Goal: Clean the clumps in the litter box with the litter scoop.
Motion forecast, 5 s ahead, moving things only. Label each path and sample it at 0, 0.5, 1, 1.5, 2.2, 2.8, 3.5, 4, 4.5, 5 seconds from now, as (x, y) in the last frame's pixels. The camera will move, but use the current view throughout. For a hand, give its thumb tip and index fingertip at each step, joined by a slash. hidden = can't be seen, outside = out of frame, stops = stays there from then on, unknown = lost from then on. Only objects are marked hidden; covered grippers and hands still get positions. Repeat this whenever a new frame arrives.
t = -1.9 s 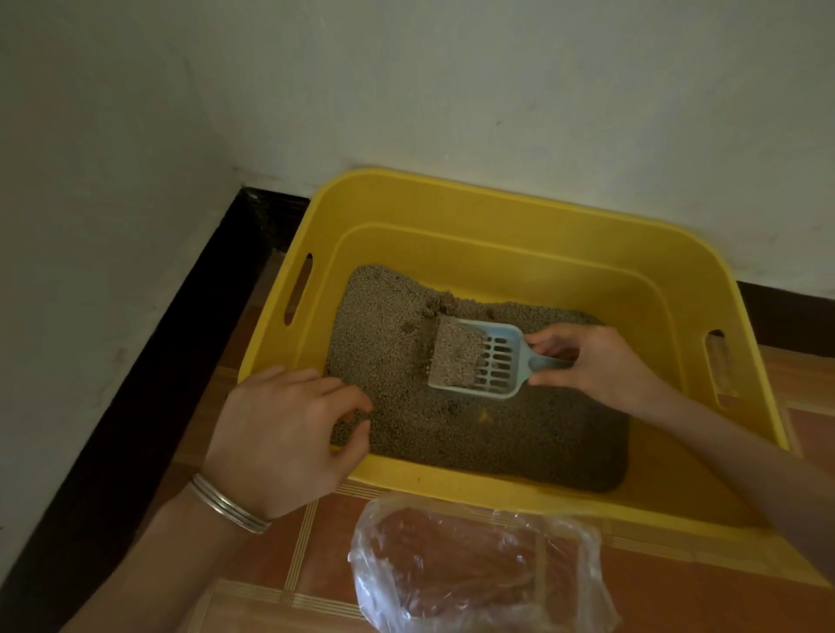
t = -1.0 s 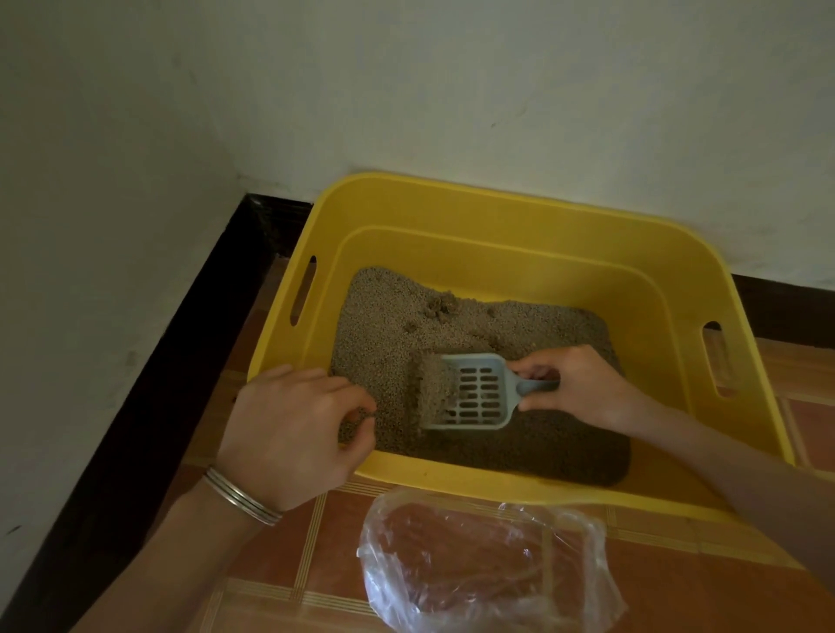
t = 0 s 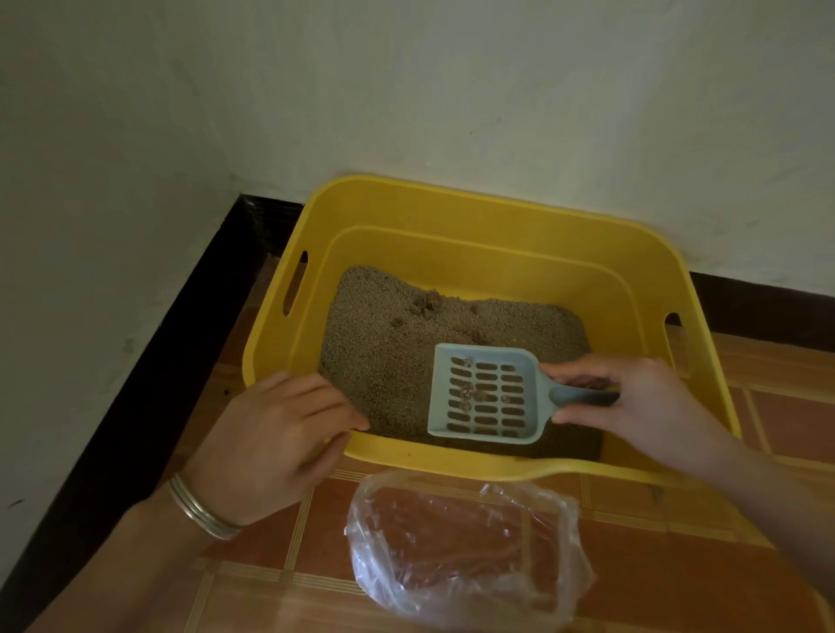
light blue litter scoop: (509, 395) (528, 557) (488, 533) (477, 526) (503, 554) (514, 587) (569, 554) (558, 338) (531, 347) (515, 326)
left hand: (350, 432)/(365, 432) (373, 514)/(394, 497) (365, 550)/(390, 529) (340, 568)/(372, 532) (340, 575)/(373, 536) (352, 570)/(373, 537) (383, 557)/(404, 522) (361, 388)/(361, 372) (368, 373)/(364, 372) (357, 380)/(360, 374)
right hand: (550, 419)/(533, 367) (582, 592)/(551, 499) (545, 556)/(525, 517) (544, 539)/(514, 511) (536, 573)/(522, 518) (539, 565)/(538, 559) (645, 524)/(650, 521) (620, 336)/(627, 339) (563, 347)/(565, 335) (544, 326)/(546, 315)

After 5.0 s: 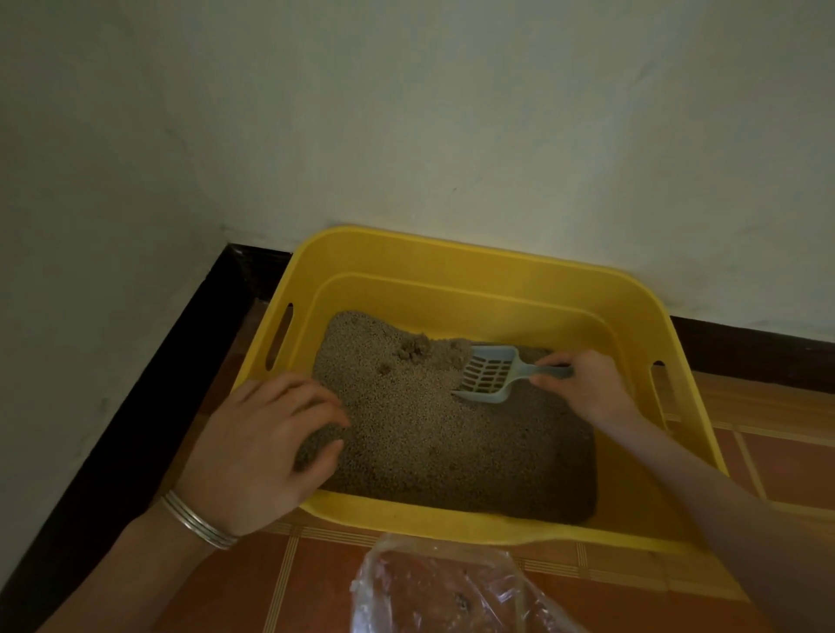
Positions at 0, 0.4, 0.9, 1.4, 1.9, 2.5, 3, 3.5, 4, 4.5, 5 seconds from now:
light blue litter scoop: (504, 372) (458, 356) (413, 345) (420, 340) (487, 368) (449, 378) (411, 353) (411, 355) (431, 366) (451, 368) (455, 364)
bunch of litter clumps: (414, 350) (399, 339) (372, 327) (391, 326) (456, 359) (420, 371) (391, 351) (372, 341) (397, 356) (419, 362) (424, 359)
right hand: (533, 372)/(534, 361) (481, 359)/(483, 346) (428, 353)/(431, 340) (455, 352)/(456, 340) (528, 377)/(526, 362) (477, 380)/(479, 369) (427, 352)/(436, 336) (434, 360)/(439, 345) (466, 376)/(467, 354) (490, 382)/(491, 359) (492, 384)/(494, 361)

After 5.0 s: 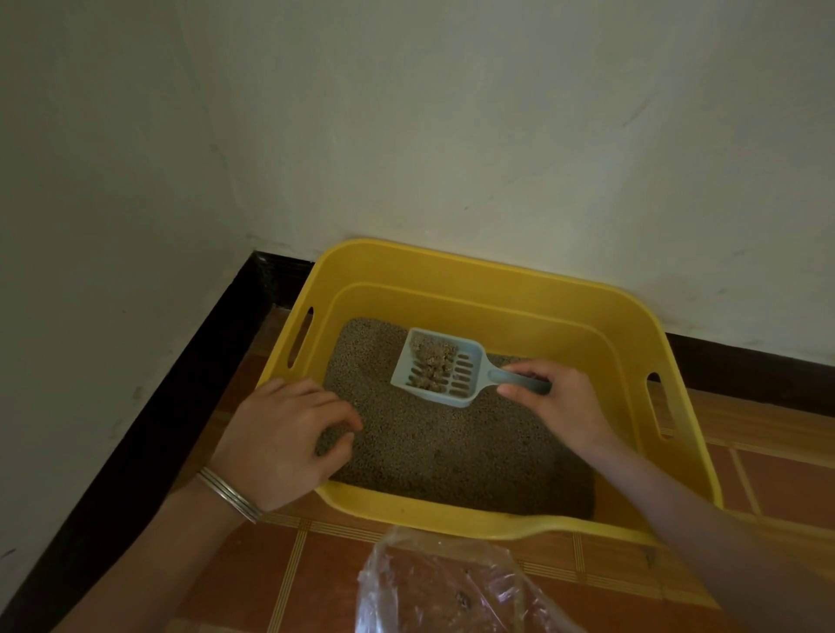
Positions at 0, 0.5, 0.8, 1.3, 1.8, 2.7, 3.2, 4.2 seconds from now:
light blue litter scoop: (462, 369) (468, 367) (466, 368) (488, 380) (567, 549) (509, 604) (502, 606) (563, 446)
bunch of litter clumps: (433, 364) (442, 361) (437, 363) (458, 372) (498, 505) (478, 579) (426, 615) (426, 615)
left hand: (355, 434)/(359, 438) (355, 436)/(358, 440) (354, 435)/(358, 441) (352, 454)/(351, 456) (341, 551)/(373, 523) (365, 614)/(381, 594) (368, 609)/(386, 583) (353, 458)/(340, 444)
right hand: (497, 389)/(498, 368) (501, 389)/(503, 368) (499, 389)/(501, 367) (527, 398)/(528, 377) (649, 604)/(619, 543) (569, 631)/(563, 596) (571, 619)/(559, 595) (592, 442)/(584, 421)

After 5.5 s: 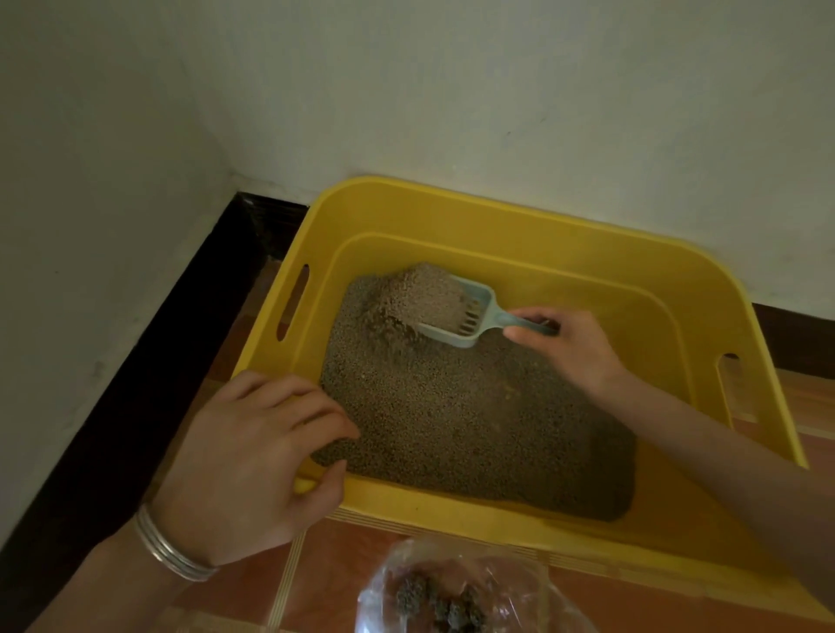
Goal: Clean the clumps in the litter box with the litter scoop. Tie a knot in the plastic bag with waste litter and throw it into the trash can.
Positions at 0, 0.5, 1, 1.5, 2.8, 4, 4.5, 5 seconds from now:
light blue litter scoop: (474, 313) (559, 408) (469, 435) (411, 374) (581, 445) (609, 510) stops
clear plastic bag: (467, 594) (467, 594) (467, 594) (467, 594) (467, 594) (467, 594) (467, 594) (485, 611)
left hand: (348, 470)/(355, 449) (347, 467)/(351, 454) (348, 466)/(355, 455) (343, 469)/(355, 455) (392, 489)/(386, 485) (410, 623)/(428, 578) outside/(405, 587) outside/(420, 602)
right hand: (505, 331)/(506, 311) (610, 421)/(599, 398) (494, 444)/(490, 432) (440, 392)/(437, 376) (642, 474)/(639, 461) outside/(748, 580) outside/(601, 628) outside

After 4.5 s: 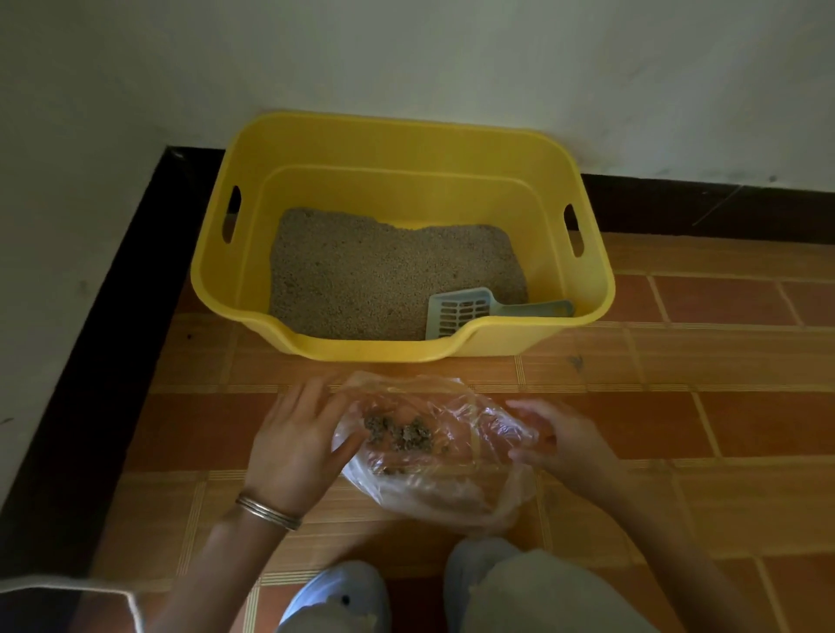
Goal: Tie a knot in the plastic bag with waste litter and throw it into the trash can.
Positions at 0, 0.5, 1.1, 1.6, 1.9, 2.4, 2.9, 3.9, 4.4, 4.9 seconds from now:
clear plastic bag: (437, 450) (438, 444) (430, 444) (424, 424) (424, 404) (419, 384) (421, 374) (413, 427) (410, 436) (412, 439)
bunch of litter clumps: (398, 432) (398, 432) (398, 432) (388, 415) (393, 414) (386, 385) (409, 388) hidden hidden (389, 438)
left hand: (361, 433)/(357, 399) (354, 426)/(364, 393) (382, 398)/(364, 366) (314, 354)/(317, 325) (327, 339)/(325, 309) (347, 333)/(348, 304) (341, 280)/(327, 308) (392, 354)/(403, 327) (403, 352)/(402, 365) (410, 394)/(406, 381)
right hand: (507, 458)/(500, 403) (516, 409)/(511, 377) (502, 385)/(498, 361) (533, 388)/(515, 371) (507, 369)/(514, 334) (510, 315)/(519, 306) (482, 281)/(490, 257) (409, 370)/(421, 340) (404, 374)/(405, 376) (412, 363)/(420, 367)

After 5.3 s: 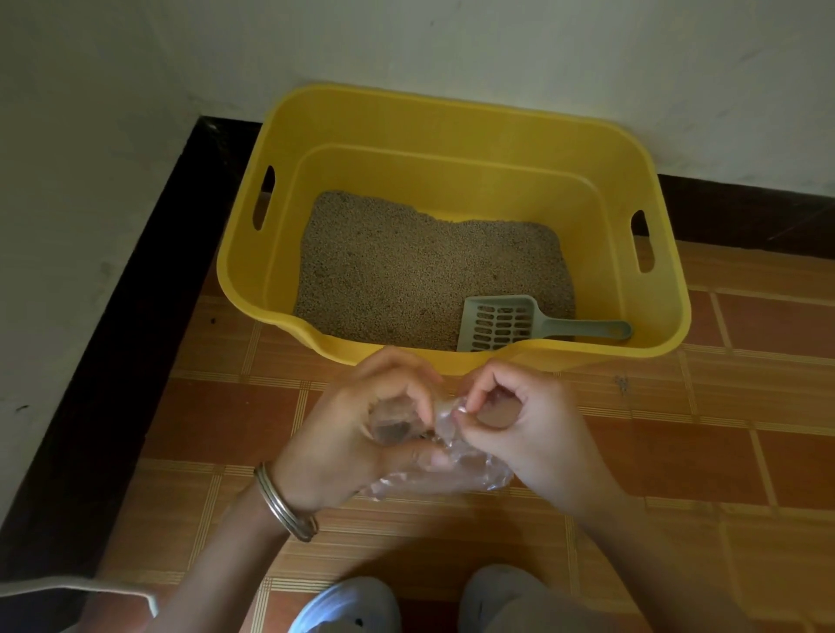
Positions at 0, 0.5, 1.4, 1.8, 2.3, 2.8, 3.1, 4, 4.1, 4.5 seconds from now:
clear plastic bag: (437, 450) (424, 464) (434, 440) (438, 438) (451, 451) (463, 453) (473, 457) (509, 452) (521, 441) (628, 336)
bunch of litter clumps: hidden hidden hidden hidden hidden hidden hidden (474, 470) (480, 459) (592, 367)
left hand: (456, 448)/(436, 420) (437, 413)/(448, 400) (374, 425)/(387, 415) (349, 432)/(356, 422) (427, 411)/(414, 392) (446, 422)/(455, 385) (443, 427)/(469, 393) (386, 375)/(396, 330) (391, 365)/(393, 319) (409, 244)/(392, 196)
right hand: (452, 419)/(468, 417) (460, 399)/(473, 416) (509, 421)/(511, 425) (543, 430)/(548, 438) (503, 399)/(510, 395) (488, 396)/(502, 399) (481, 401)/(494, 391) (513, 414)/(518, 388) (538, 374)/(530, 344) (637, 200)/(605, 184)

